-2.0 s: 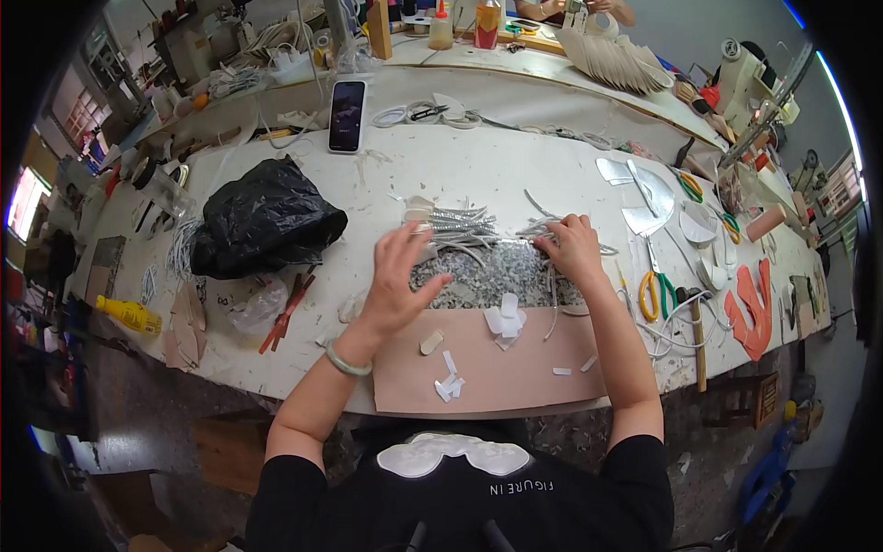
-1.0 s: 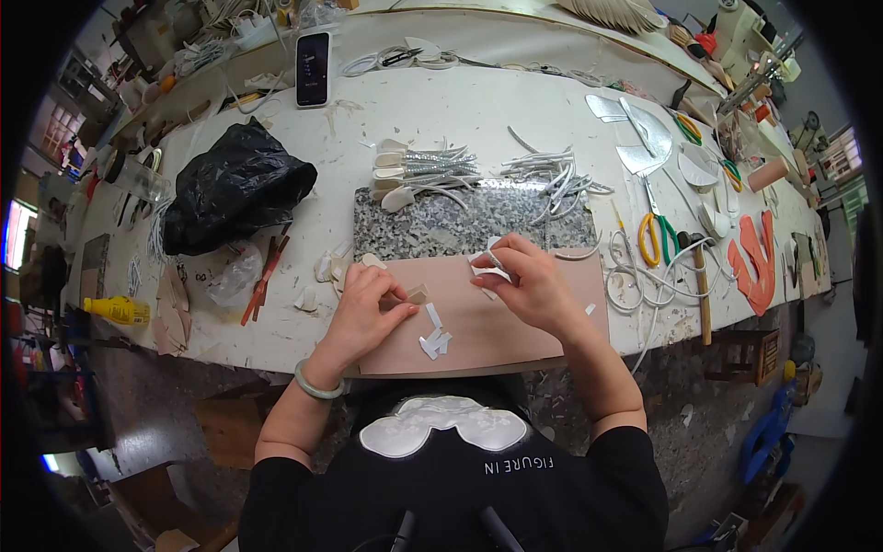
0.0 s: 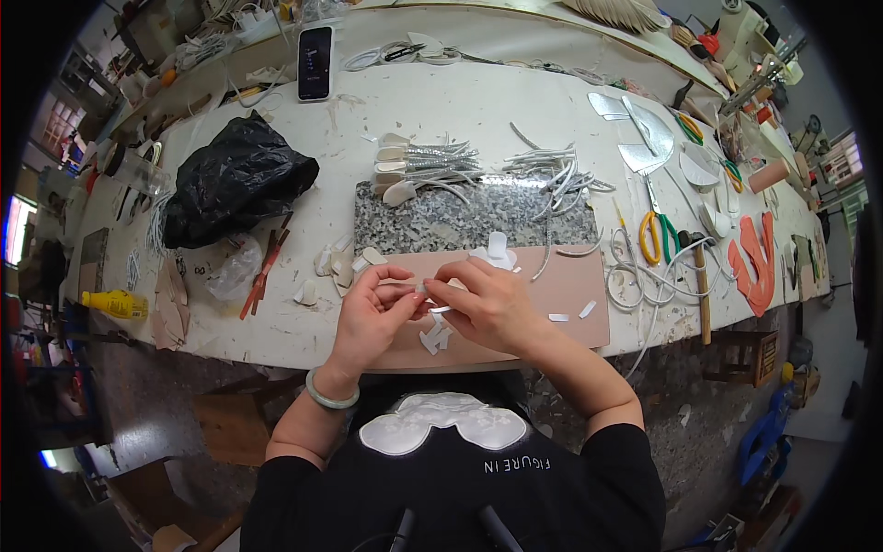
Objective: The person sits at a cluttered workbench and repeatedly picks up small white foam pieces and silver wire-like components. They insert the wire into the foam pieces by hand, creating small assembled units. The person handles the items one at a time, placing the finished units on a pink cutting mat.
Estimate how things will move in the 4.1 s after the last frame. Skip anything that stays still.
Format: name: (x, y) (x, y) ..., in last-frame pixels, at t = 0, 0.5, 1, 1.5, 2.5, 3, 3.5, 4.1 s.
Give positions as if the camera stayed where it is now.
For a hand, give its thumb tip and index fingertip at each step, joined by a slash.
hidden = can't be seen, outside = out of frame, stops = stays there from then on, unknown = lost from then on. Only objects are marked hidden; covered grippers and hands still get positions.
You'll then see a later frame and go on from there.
silver cord piece: (441, 309) (455, 301) (487, 290) (465, 318) (467, 332) (476, 343) (542, 316) (500, 308)
beige adhesive tab: (419, 290) (432, 300) (434, 296) (440, 318) (443, 335) (458, 343) (508, 312) (471, 315)
white oval foam piece: (497, 244) (497, 244) (497, 244) (497, 244) (497, 244) (497, 244) (497, 244) (460, 290)
left hand: (412, 294)/(410, 275) (422, 305)/(418, 277) (424, 305)/(426, 292) (433, 325)/(434, 320) (442, 336)/(438, 334) (448, 345)/(448, 346) (486, 274)/(485, 247) (443, 291)/(455, 276)
right hand: (448, 305)/(436, 286) (447, 307)/(445, 296) (476, 313)/(471, 289) (472, 324)/(468, 316) (463, 348)/(465, 334) (470, 358)/(480, 349) (524, 327)/(532, 315) (497, 322)/(492, 303)

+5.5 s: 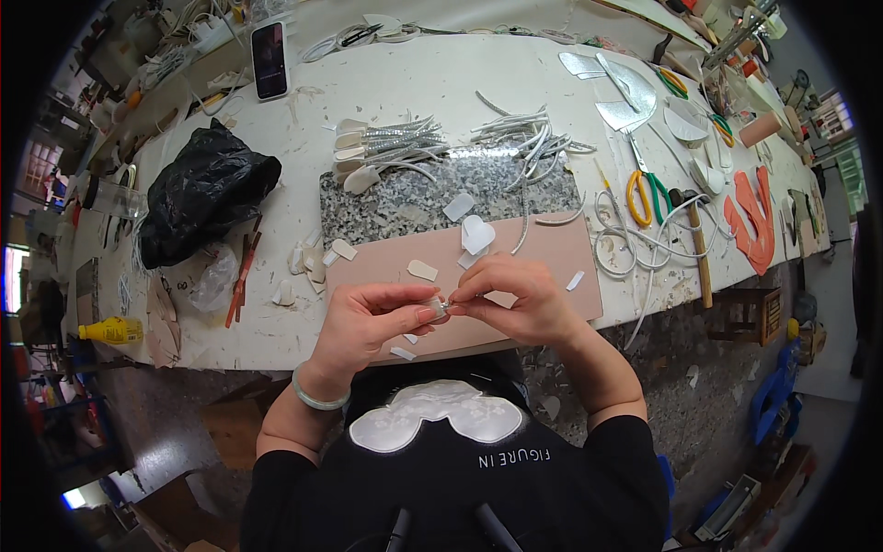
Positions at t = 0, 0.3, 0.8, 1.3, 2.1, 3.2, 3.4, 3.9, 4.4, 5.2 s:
silver cord piece: (453, 304) (460, 309) (436, 301) (375, 132) hidden hidden hidden hidden hidden hidden
beige adhesive tab: (433, 306) (434, 317) (413, 304) (345, 139) hidden hidden hidden hidden hidden hidden
white oval foam piece: (432, 309) (432, 320) (409, 306) (343, 140) hidden hidden hidden hidden hidden hidden
beige adhesive tab: (422, 270) (422, 270) (422, 270) (422, 270) (424, 271) (415, 278) (419, 285) (438, 294) (455, 308) (435, 268)
white oval foam piece: (458, 207) (458, 207) (458, 207) (458, 207) (459, 205) (456, 274) (458, 276) stops
silver cord piece: (526, 224) (526, 224) (526, 224) (526, 224) (526, 224) (526, 224) (526, 224) (526, 224) (526, 224) (460, 252)
left hand: (424, 311)/(432, 289) (427, 317)/(434, 283) (402, 317)/(400, 283) (335, 283)/(333, 265) (425, 279)/(416, 266) (412, 288)/(419, 285) (416, 298)/(424, 293) (419, 298)/(426, 298) (450, 311)/(445, 275) (419, 282)/(423, 265)
right hand: (461, 312)/(460, 299) (455, 324)/(443, 290) (428, 314)/(436, 300) (357, 143)/(361, 135) (476, 206)/(475, 194) (452, 286)/(431, 274) (443, 295)/(430, 280) (508, 288)/(503, 292) (477, 316)/(468, 301) (462, 267)/(449, 253)

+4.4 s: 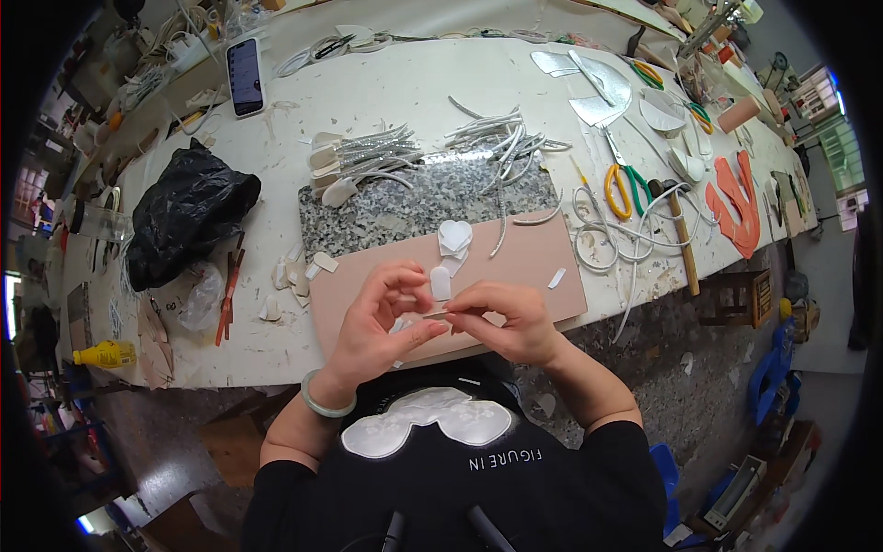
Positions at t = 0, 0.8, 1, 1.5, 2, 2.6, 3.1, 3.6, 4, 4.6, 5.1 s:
beige adhesive tab: (436, 313) (414, 275) (400, 278) (410, 295) (411, 298) (445, 284) (473, 273) (458, 283) (454, 288) (407, 280) (405, 281)
white oval foam piece: (440, 283) (440, 283) (440, 283) (440, 283) (440, 283) (440, 283) (440, 283) (434, 279) (415, 276) (404, 276) (402, 277)
silver cord piece: (502, 228) (438, 258) (418, 268) (423, 289) (426, 292) (472, 285) (510, 280) (492, 290) (482, 292) (436, 292) (435, 292)
left hand: (433, 316)/(426, 282) (400, 289)/(403, 273) (389, 291)/(388, 272) (399, 304)/(402, 291) (401, 308)/(403, 295) (409, 305)/(414, 292) (415, 276)/(412, 256) (430, 292)/(430, 266) (413, 286)/(415, 273) (397, 289)/(398, 253) (399, 294)/(397, 256)
right hand: (460, 320)/(450, 305) (441, 272)/(427, 259) (427, 271)/(417, 258) (429, 294)/(422, 286) (431, 298)/(424, 292) (423, 315)/(429, 301) (489, 285)/(491, 281) (483, 292)/(467, 287) (468, 298)/(458, 286) (430, 299)/(434, 290) (431, 298)/(433, 289)

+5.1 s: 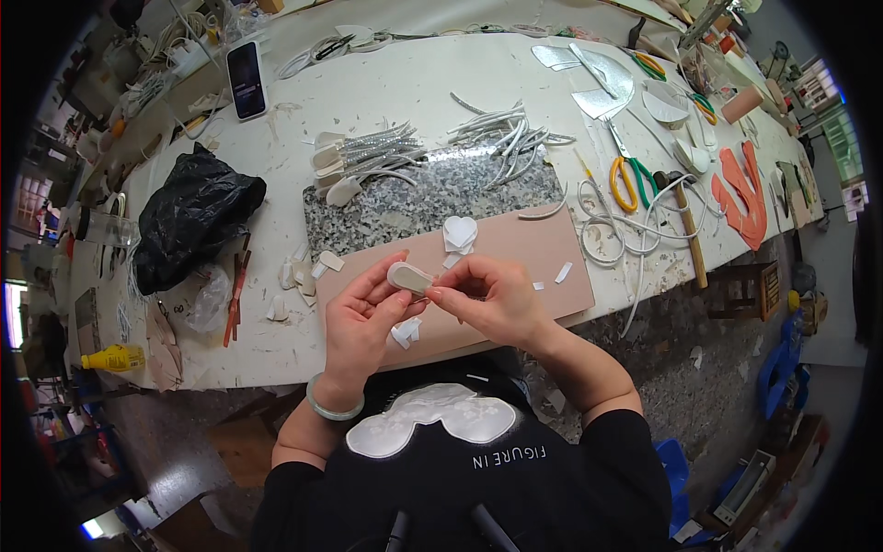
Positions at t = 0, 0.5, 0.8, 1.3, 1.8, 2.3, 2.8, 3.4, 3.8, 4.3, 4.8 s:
beige adhesive tab: (410, 279) (409, 284) (393, 282) (327, 166) hidden hidden hidden hidden hidden hidden hidden
white oval foam piece: (406, 275) (408, 285) (391, 284) (325, 168) hidden hidden hidden hidden hidden hidden hidden
silver cord piece: (440, 288) (442, 292) (423, 282) (347, 152) hidden hidden hidden hidden hidden hidden hidden
beige adhesive tab: (331, 259) (331, 259) (331, 259) (331, 259) (329, 260) (384, 275) (396, 283) (406, 305) (425, 304) (413, 315) (410, 309)
silver cord piece: hidden hidden hidden hidden hidden (463, 192) (442, 284) (426, 314) (466, 305) (452, 268) (432, 307)
left hand: (404, 291)/(401, 254) (410, 294)/(412, 270) (391, 291)/(393, 278) (307, 267)/(296, 250) (338, 269)/(325, 251) (381, 275)/(381, 259) (383, 298)/(392, 289) (402, 309)/(410, 300) (399, 306)/(408, 311) (405, 316)/(408, 292) (406, 313)/(411, 299)
right hand: (437, 295)/(439, 286) (425, 298)/(421, 278) (403, 296)/(399, 277) (342, 160)/(335, 152) (425, 165)/(411, 150) (462, 208)/(457, 194) (429, 295)/(410, 283) (429, 310)/(416, 292) (444, 324)/(446, 299) (448, 307)/(440, 277) (446, 316)/(441, 308)

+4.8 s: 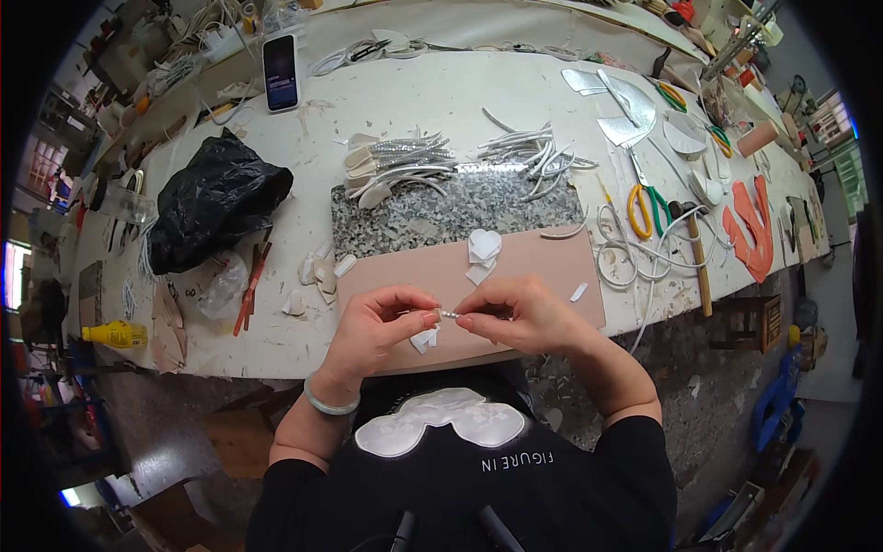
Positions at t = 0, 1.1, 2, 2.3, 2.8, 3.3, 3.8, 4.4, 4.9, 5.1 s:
beige adhesive tab: (433, 315) (448, 325) (510, 326) (496, 299) (438, 292) (438, 284) (439, 286) (436, 285) (359, 160) (358, 162)
silver cord piece: (454, 315) (467, 325) (542, 333) (528, 315) (470, 302) (470, 295) (471, 295) (467, 287) (388, 152) (389, 154)
white oval foam piece: hidden (484, 243) (484, 243) (483, 245) (434, 270) (434, 279) (434, 282) (435, 286) (360, 161) (357, 163)
left hand: (428, 318)/(434, 305) (438, 326)/(444, 309) (468, 234)/(472, 214) (483, 246)/(484, 229) (420, 275)/(426, 248) (418, 293)/(423, 250) (422, 300)/(424, 255) (422, 295)/(423, 268) (339, 269)/(331, 250) (344, 270)/(335, 252)
right hand: (467, 325)/(462, 316) (458, 341)/(458, 323) (520, 341)/(524, 335) (514, 328)/(509, 310) (471, 314)/(467, 293) (468, 301)/(470, 292) (468, 301)/(472, 293) (444, 298)/(448, 282) (370, 165)/(367, 152) (377, 163)/(384, 147)

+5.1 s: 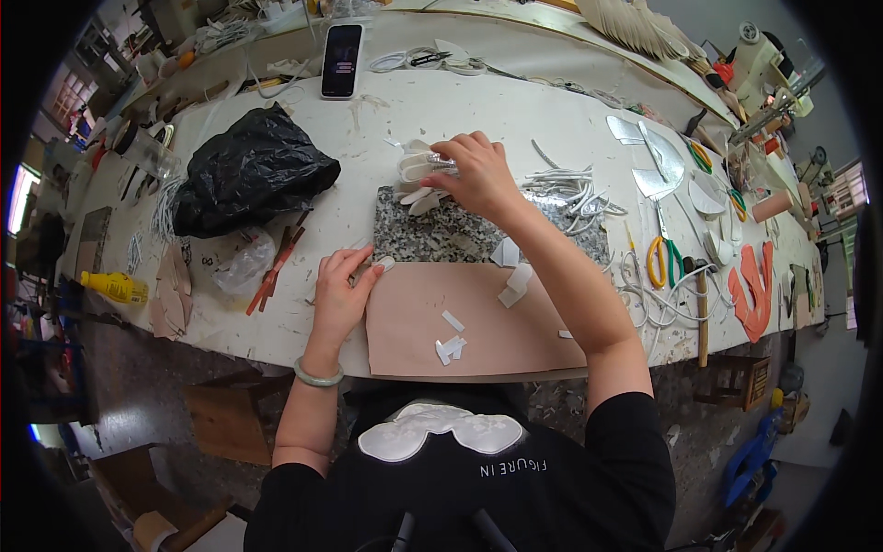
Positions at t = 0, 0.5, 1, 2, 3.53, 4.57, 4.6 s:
beige adhesive tab: (382, 264) (462, 286) (482, 317) (516, 328) (501, 315) (537, 322) (536, 323)
silver cord piece: hidden hidden hidden hidden (532, 307) (565, 334) (564, 335)
left hand: (376, 270)/(370, 251) (452, 296)/(458, 290) (471, 327)/(479, 323) (498, 331)/(502, 307) (480, 313)/(480, 301) (505, 247)/(529, 225) (505, 250)/(529, 229)
right hand: (430, 172)/(439, 158) (473, 300)/(468, 280) (490, 331)/(486, 318) (551, 308)/(554, 290) (523, 318)/(516, 312) (546, 334)/(550, 331) (546, 335)/(549, 331)

